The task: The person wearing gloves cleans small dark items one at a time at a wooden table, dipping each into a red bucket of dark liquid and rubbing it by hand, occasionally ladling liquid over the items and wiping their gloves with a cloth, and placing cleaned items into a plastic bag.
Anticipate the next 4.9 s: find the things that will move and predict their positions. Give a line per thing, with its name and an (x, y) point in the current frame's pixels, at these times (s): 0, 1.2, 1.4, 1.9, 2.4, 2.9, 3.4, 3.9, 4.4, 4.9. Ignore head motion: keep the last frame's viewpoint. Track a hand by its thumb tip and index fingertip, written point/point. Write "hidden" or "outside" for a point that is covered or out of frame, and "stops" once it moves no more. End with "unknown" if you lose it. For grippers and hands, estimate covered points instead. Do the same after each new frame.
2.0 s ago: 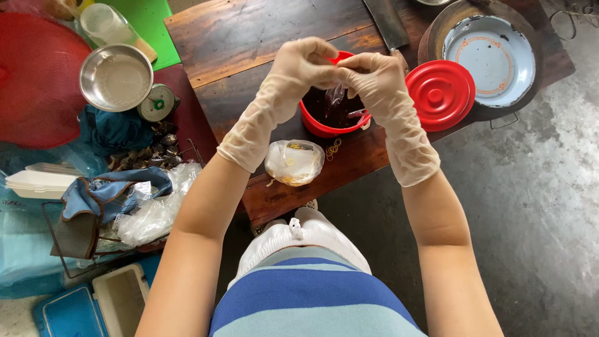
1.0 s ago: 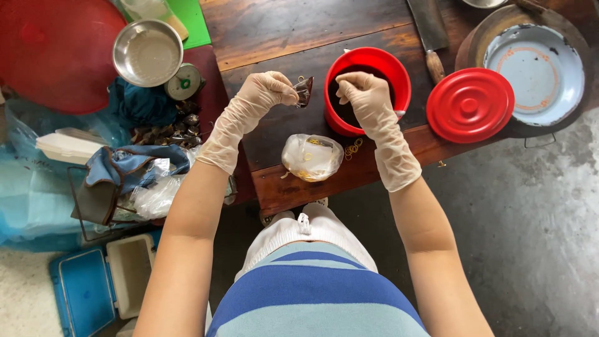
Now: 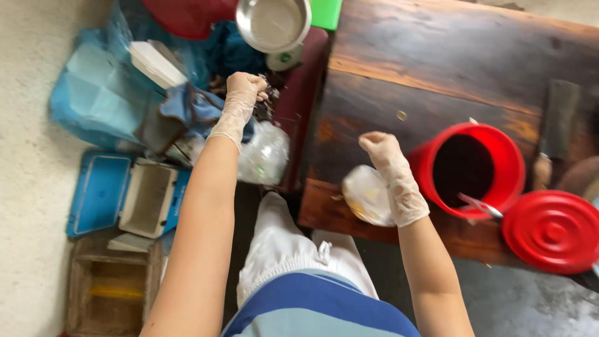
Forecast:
small plastic pouch of dark sauce: (267, 94) (249, 58) (245, 36) (408, 143) (465, 203) (460, 211) (465, 202) (469, 193) (473, 184) (467, 200)
left hand: (266, 82)/(267, 88) (241, 51)/(244, 53) (242, 30)/(241, 35) (407, 121)/(402, 132) (484, 186)/(476, 193) (500, 207)/(500, 205) (483, 198)/(503, 160) (498, 175)/(500, 175) (489, 184)/(490, 182) (486, 182)/(483, 181)
right hand: (361, 141)/(361, 139) (342, 140)/(364, 119) (349, 132)/(367, 118) (388, 157)/(417, 130) (477, 191)/(465, 182) (468, 193)/(456, 193) (504, 195)/(507, 193) (519, 185)/(512, 189) (504, 191)/(504, 190) (512, 196)/(516, 183)

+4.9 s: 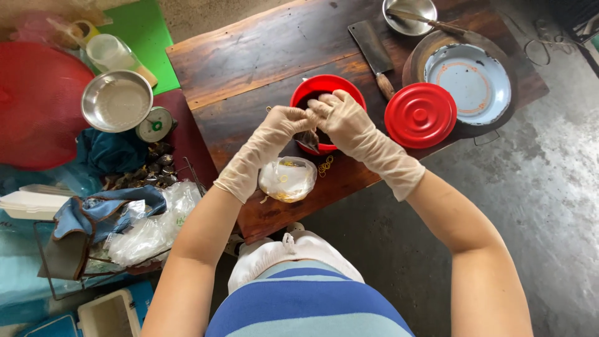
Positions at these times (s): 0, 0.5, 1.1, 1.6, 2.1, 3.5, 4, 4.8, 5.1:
small plastic pouch of dark sauce: (307, 139) (309, 133) (312, 135) (315, 133) (309, 143) (327, 115) (331, 107) (331, 116) (323, 128)
long knife with wooden handle: (428, 22) (428, 22) (428, 22) hidden hidden (410, 40) (435, 27) (459, 92) (459, 92)
left hand: (312, 119)/(314, 120) (316, 124)/(312, 121) (317, 116)/(315, 118) (319, 123)/(318, 116) (316, 139)/(313, 131) (323, 117)/(320, 112) (327, 109)/(325, 105) (331, 114)/(324, 113) (326, 121)/(319, 118)
right hand: (319, 115)/(313, 105) (318, 119)/(318, 115) (317, 126)/(316, 124) (321, 123)/(320, 122) (316, 135)/(316, 132) (426, 58)/(431, 49) (441, 61)/(445, 58) (410, 85)/(412, 75) (331, 126)/(328, 112)

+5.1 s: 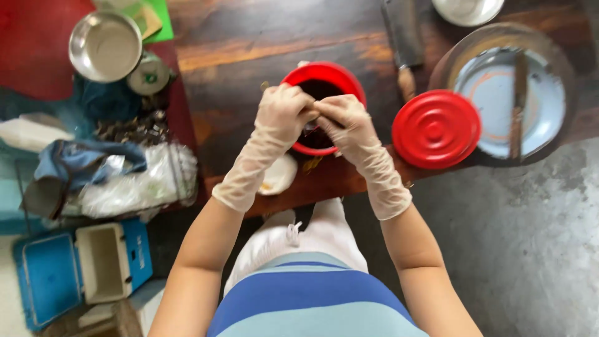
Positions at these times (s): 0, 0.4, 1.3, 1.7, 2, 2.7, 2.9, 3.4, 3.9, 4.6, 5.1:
small plastic pouch of dark sauce: (311, 122) (261, 136) (252, 151) (270, 147) (271, 160) (264, 146) (262, 150) (256, 163) (248, 169) (232, 102) (238, 90)
yellow rubber band: hidden hidden (316, 154) (306, 150) (280, 138) (276, 136) (276, 137) (257, 143) hidden hidden hidden
left hand: (317, 114)/(309, 109) (267, 128)/(260, 124) (252, 147)/(246, 141) (272, 145)/(266, 137) (277, 157)/(273, 147) (266, 142)/(259, 137) (269, 126)/(262, 123) (256, 156)/(256, 151) (223, 163)/(223, 163) (226, 104)/(233, 107) (232, 100)/(239, 102)
right hand: (320, 122)/(318, 105) (313, 159)/(314, 156) (318, 150)/(319, 149) (303, 153)/(306, 146) (279, 141)/(284, 131) (289, 144)/(285, 145) (288, 155)/(286, 162) (257, 139)/(261, 150) (232, 138)/(231, 142) (236, 118)/(225, 112) (240, 109)/(229, 104)

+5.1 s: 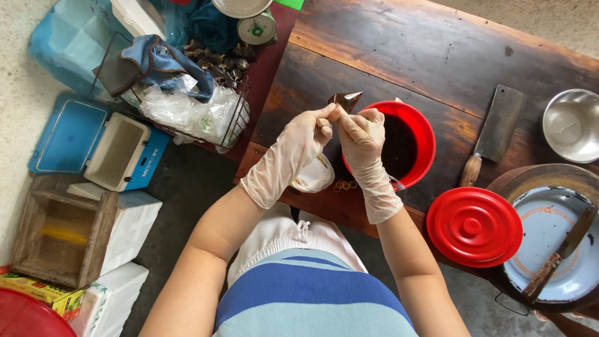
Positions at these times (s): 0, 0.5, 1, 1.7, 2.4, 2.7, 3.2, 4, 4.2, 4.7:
small plastic pouch of dark sauce: (345, 101) (343, 103) (332, 103) (288, 62) (264, 41) hidden hidden hidden hidden hidden
dark teal cloth: (213, 26) (213, 26) (213, 26) (213, 26) (213, 26) (213, 26) outside outside outside (576, 193)
left hand: (329, 103)/(333, 108) (329, 101)/(333, 105) (322, 102)/(324, 106) (264, 81)/(253, 53) (167, 43)/(177, 44) (152, 41)/(164, 43) (107, 22)/(119, 23) outside outside (562, 164)/(553, 172)
right hand: (339, 120)/(337, 112) (339, 120)/(336, 117) (330, 129)/(326, 129) (262, 90)/(263, 77) (260, 50)/(266, 53) (233, 26)/outside outside outside (578, 45)/(576, 23) outside

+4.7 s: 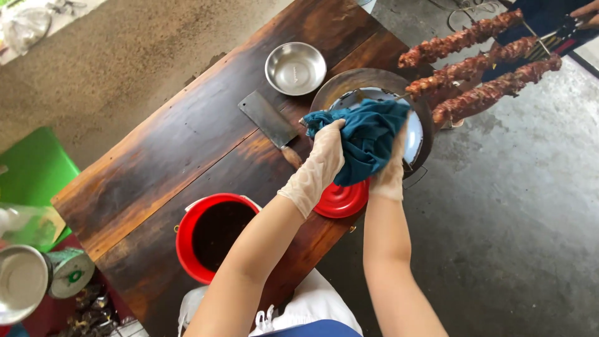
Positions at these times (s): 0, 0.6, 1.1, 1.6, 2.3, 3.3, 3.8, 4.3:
dark teal cloth: (363, 134) (337, 125) (113, 167) (9, 308) (41, 332) outside stops
plastic pack of small bags and rubber bands: (192, 307) (192, 307) (192, 307) (192, 307) (192, 307) (235, 305) (239, 264) (223, 291)
left hand: (342, 118)/(346, 122) (314, 113)/(318, 118) (48, 155)/(94, 144) outside outside/(24, 335) (221, 302)/(196, 295) (224, 282)/(220, 279) (211, 290)/(212, 283)
right hand: (398, 108)/(386, 103) (371, 95)/(363, 92) (106, 138)/(110, 120) outside (152, 311)/(155, 303) (261, 294)/(257, 291) (249, 255)/(249, 248) (241, 269)/(243, 266)

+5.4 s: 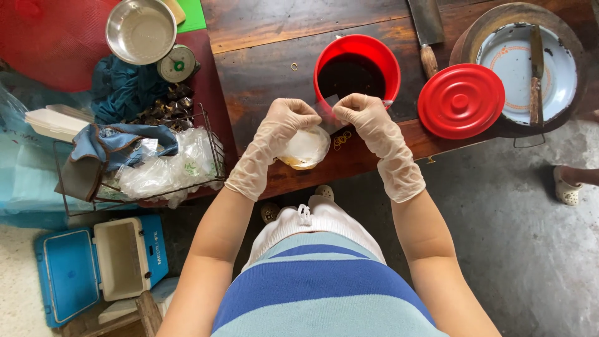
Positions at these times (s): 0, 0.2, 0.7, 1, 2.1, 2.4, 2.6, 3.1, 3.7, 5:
small empty clear plastic bag: (328, 112) (329, 112) (321, 131) (329, 164) (327, 141) (318, 110) (320, 89) (314, 90) (319, 74) (287, 101)
left hand: (321, 118)/(318, 115) (322, 115)/(318, 121) (324, 128)/(323, 109) (327, 137)/(325, 134) (320, 120)/(319, 113) (322, 120)/(316, 113) (326, 103)/(313, 103) (309, 87)/(306, 80) (318, 88)/(323, 86) (269, 88)/(276, 84)
right hand: (334, 110)/(334, 111) (338, 102)/(337, 112) (323, 132)/(322, 126) (333, 134)/(335, 131) (331, 116)/(331, 113) (330, 110)/(331, 114) (322, 91)/(325, 85) (322, 94)/(318, 88) (325, 86)/(340, 76) (382, 92)/(386, 99)

